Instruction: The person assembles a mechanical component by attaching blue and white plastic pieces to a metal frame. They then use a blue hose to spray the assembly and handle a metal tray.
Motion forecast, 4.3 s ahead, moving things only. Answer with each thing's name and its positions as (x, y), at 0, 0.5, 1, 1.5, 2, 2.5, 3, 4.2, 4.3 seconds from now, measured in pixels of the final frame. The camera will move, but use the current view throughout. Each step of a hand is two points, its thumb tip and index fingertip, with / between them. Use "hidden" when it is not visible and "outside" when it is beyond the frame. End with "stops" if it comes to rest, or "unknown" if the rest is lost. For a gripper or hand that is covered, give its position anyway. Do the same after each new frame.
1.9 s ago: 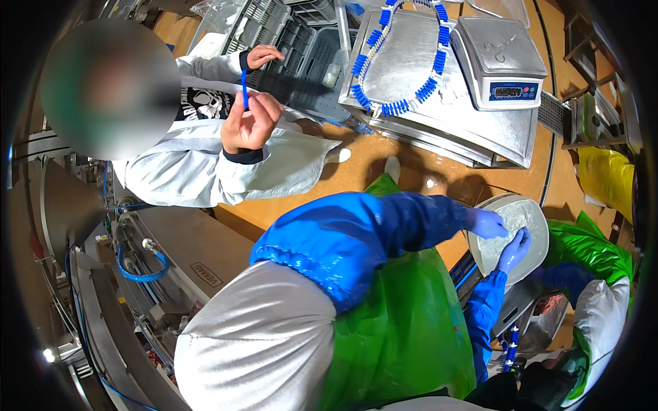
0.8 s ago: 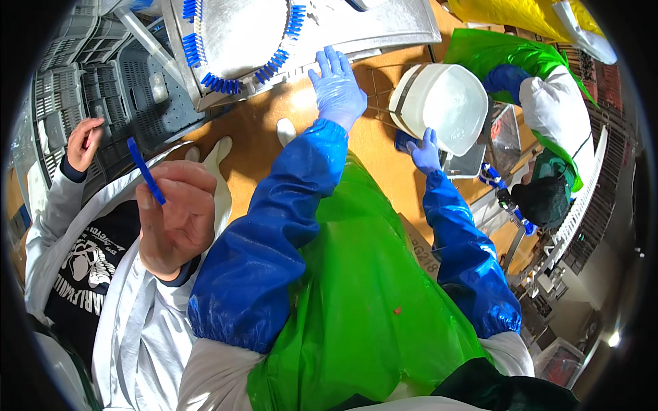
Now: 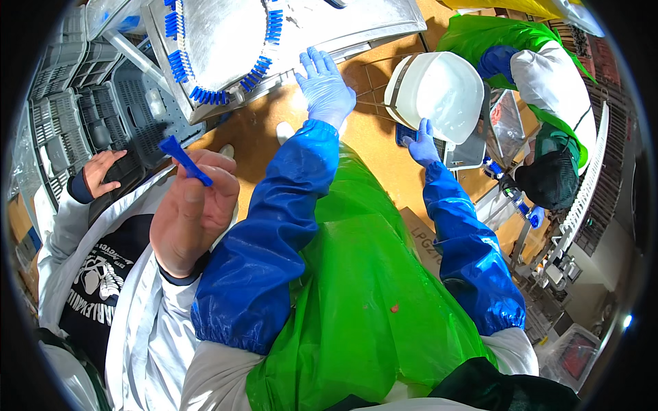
right hand: (405, 138)/(427, 119) (403, 126)/(419, 117) (391, 186)/(387, 188) (396, 205)/(390, 203) (406, 239)/(402, 235) (389, 332)/(392, 335) (394, 356)/(387, 356) (405, 375)/(395, 375) (407, 375)/(396, 376)

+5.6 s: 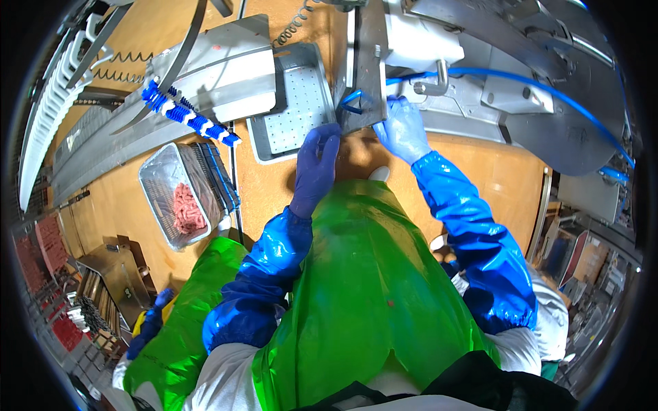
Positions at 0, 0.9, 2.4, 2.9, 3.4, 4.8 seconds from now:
blue spray hose: (493, 73) (439, 146) (407, 66) (445, 182) (421, 169) (543, 61)
left hand: (333, 140)/(336, 129) (517, 201)/(504, 198) (536, 189)/(561, 177) (511, 251)/(533, 241) (511, 242)/(530, 232) (573, 147)/(586, 113)
right hand: (378, 117)/(385, 112) (568, 151)/(583, 145) (628, 131)/(617, 109) unknown

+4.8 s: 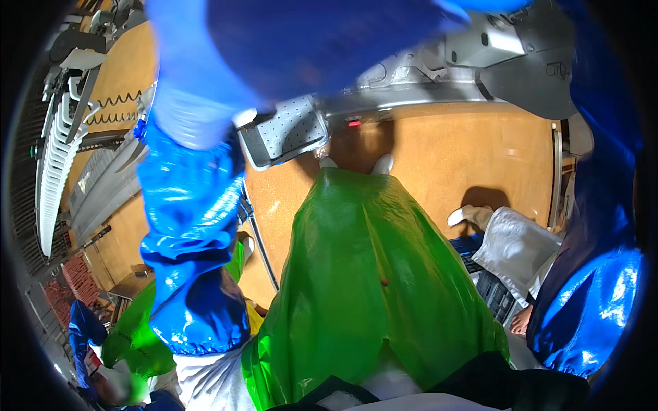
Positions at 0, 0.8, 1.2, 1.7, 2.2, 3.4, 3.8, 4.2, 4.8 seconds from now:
blue spray hose: (493, 4) (524, 84) (529, 114) (503, 133) (440, 99) (440, 129) (448, 137) (444, 147) (430, 159)
right hand: outside (555, 47)/(548, 39) (585, 104)/(582, 95) (573, 128)/(573, 120) (451, 238)/(446, 215) (472, 211)/(465, 198) (483, 213)/(475, 196) (483, 213)/(473, 197) (510, 86)/(515, 74)

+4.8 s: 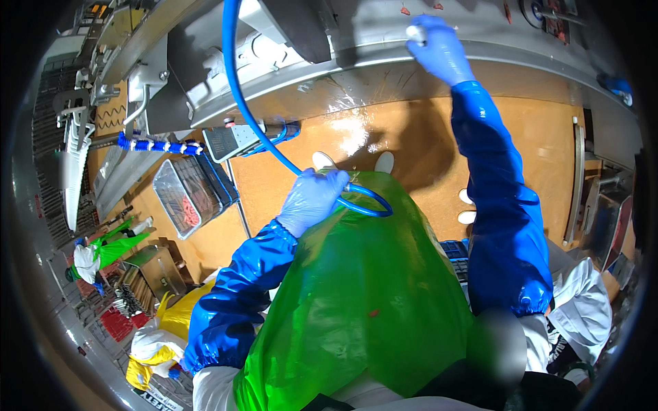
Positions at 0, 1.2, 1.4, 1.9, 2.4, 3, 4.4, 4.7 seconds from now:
blue spray hose: (272, 149) (309, 91) (303, 96) (268, 95) (291, 96) (217, 86) (171, 98) (105, 124)
left hand: (336, 192)/(339, 182) (340, 163)/(336, 162) (329, 172)/(324, 168) (267, 178)/(265, 165) (223, 165)/(219, 151) (171, 145)/(170, 134) (160, 207)/(158, 167) (121, 175)/(113, 141)
right hand: (413, 35)/(423, 16) (338, 186)/(337, 173) (313, 180)/(316, 183) (287, 172)/(289, 171) (265, 163)/(265, 161) (217, 136)/(223, 143) (153, 161)/(178, 159) (65, 49)/(76, 23)

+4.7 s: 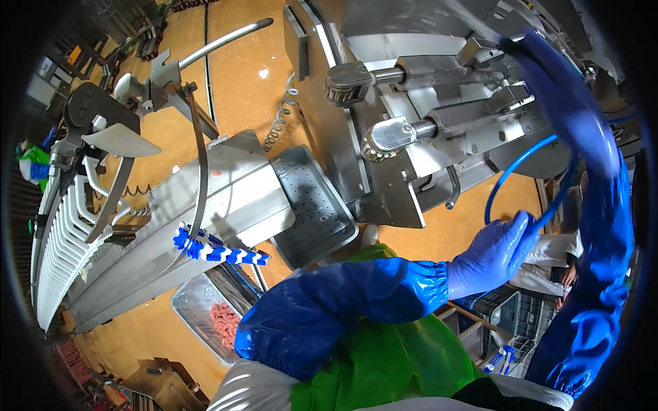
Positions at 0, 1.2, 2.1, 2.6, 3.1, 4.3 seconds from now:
blue spray hose: (493, 195) (553, 204) (541, 208) (550, 212) (512, 226) (515, 203)
left hand: (521, 239)/(519, 210) (541, 219)/(542, 212) (531, 220)/(533, 218) (541, 223)/(541, 218) (522, 276)/(518, 262) (456, 209)/(457, 207)
right hand: (515, 61)/(504, 43) (561, 97)/(559, 93) (553, 47)/(548, 45) unknown

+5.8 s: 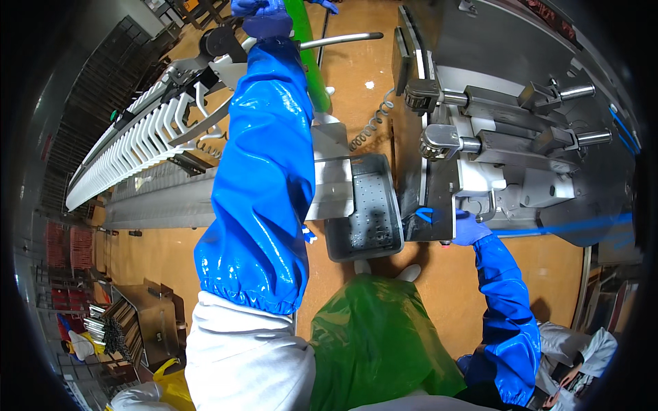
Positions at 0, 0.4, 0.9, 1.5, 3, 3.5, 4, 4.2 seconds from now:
small blue plastic piece: hidden hidden (336, 115) (439, 246) hidden hidden hidden hidden
left hand: (254, 2)/outside (244, 20)/(247, 12) (316, 90)/(352, 72) (447, 199)/(492, 213) (396, 248)/(406, 259) (393, 248)/(404, 257) (390, 253)/(400, 262) (389, 250)/(398, 259)
right hand: (444, 234)/(441, 225) (442, 234)/(437, 213) (444, 233)/(440, 219) (471, 263)/(486, 264) (551, 346)/(550, 344) (554, 341)/(554, 339) (555, 348)/(554, 346) (547, 347)/(545, 346)

